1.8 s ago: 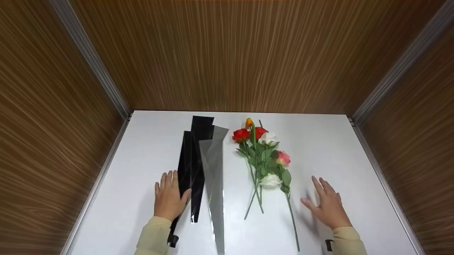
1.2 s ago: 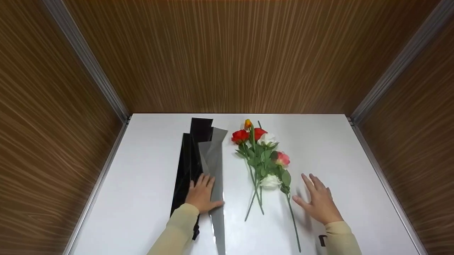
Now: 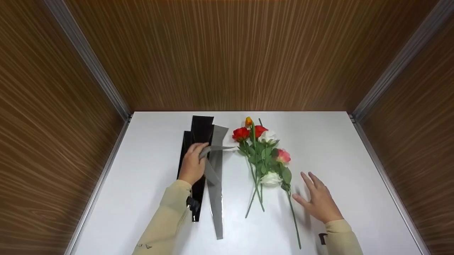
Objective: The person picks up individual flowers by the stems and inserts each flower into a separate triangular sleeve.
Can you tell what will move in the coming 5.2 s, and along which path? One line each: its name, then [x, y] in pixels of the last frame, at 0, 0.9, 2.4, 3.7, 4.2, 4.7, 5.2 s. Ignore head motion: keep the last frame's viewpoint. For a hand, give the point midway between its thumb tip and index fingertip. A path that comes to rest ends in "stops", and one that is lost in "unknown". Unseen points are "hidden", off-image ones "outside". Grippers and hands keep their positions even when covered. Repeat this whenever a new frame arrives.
gray translucent triangular sleeve: [213, 150] [241, 163] [254, 174] [257, 177] [258, 180] [262, 185] [258, 184]
left hand: [211, 148] [250, 159] [249, 169] [227, 170] [222, 172] [214, 175] [211, 176]
right hand: [301, 182] [285, 169] [278, 173] [289, 180] [298, 182] [307, 176] [306, 172]

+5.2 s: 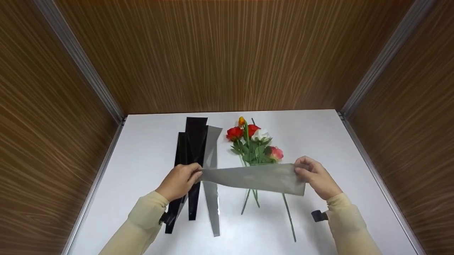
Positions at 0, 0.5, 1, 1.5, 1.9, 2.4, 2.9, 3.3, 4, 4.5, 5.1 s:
gray translucent triangular sleeve: [252, 178] [249, 178] [250, 176] [253, 174] [253, 173] [251, 171] [245, 170] [243, 170] [240, 168] [239, 168] [233, 163]
left hand: [207, 172] [201, 173] [201, 175] [205, 172] [202, 174] [204, 167] [228, 164] [230, 167] [224, 166] [222, 167] [216, 164]
right hand: [298, 166] [296, 171] [300, 168] [305, 160] [307, 159] [306, 157] [302, 159] [301, 157] [297, 161] [298, 160] [293, 169]

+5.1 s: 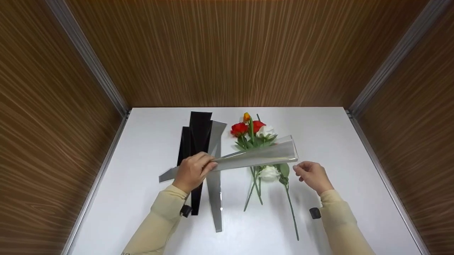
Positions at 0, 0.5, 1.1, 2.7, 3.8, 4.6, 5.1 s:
gray translucent triangular sleeve: [238, 160] [237, 161] [233, 161] [231, 162] [217, 162] [214, 163] [210, 166]
pink rose with stem: [287, 186] [287, 186] [292, 184] hidden [315, 146] hidden hidden
left hand: [220, 161] [218, 162] [215, 162] [213, 164] [201, 165] [199, 165] [197, 166]
right hand: [298, 167] [290, 176] [295, 177] unknown

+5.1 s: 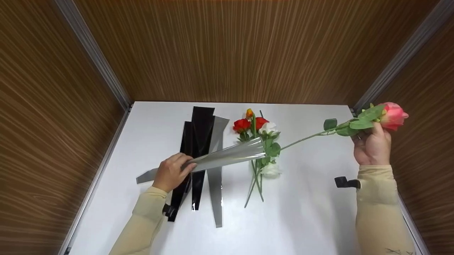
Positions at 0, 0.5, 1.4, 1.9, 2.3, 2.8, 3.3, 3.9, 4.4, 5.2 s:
gray translucent triangular sleeve: [211, 161] [215, 162] [241, 155] [247, 154] [248, 155] [246, 152] [249, 153] [250, 153] stops
pink rose with stem: hidden [328, 131] [303, 137] [288, 142] [281, 143] [278, 142] [277, 141] [276, 141] [267, 146] [267, 146]
left hand: [198, 161] [202, 162] [223, 158] [230, 157] [232, 158] [231, 156] [234, 157] [234, 157] [235, 155] [245, 160]

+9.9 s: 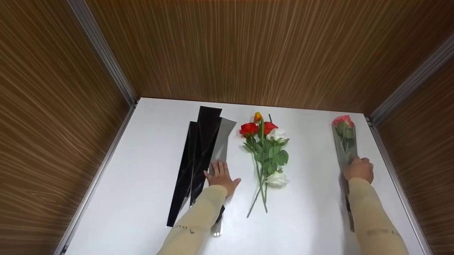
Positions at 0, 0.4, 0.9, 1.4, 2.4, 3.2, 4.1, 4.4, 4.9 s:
gray translucent triangular sleeve: [219, 158] [219, 158] [219, 158] [219, 158] [222, 162] [221, 169] [241, 181] [252, 189] [257, 188]
black triangular sleeve: [203, 159] [203, 159] [203, 159] [203, 159] [203, 159] [203, 159] [206, 170] [209, 174] [209, 174]

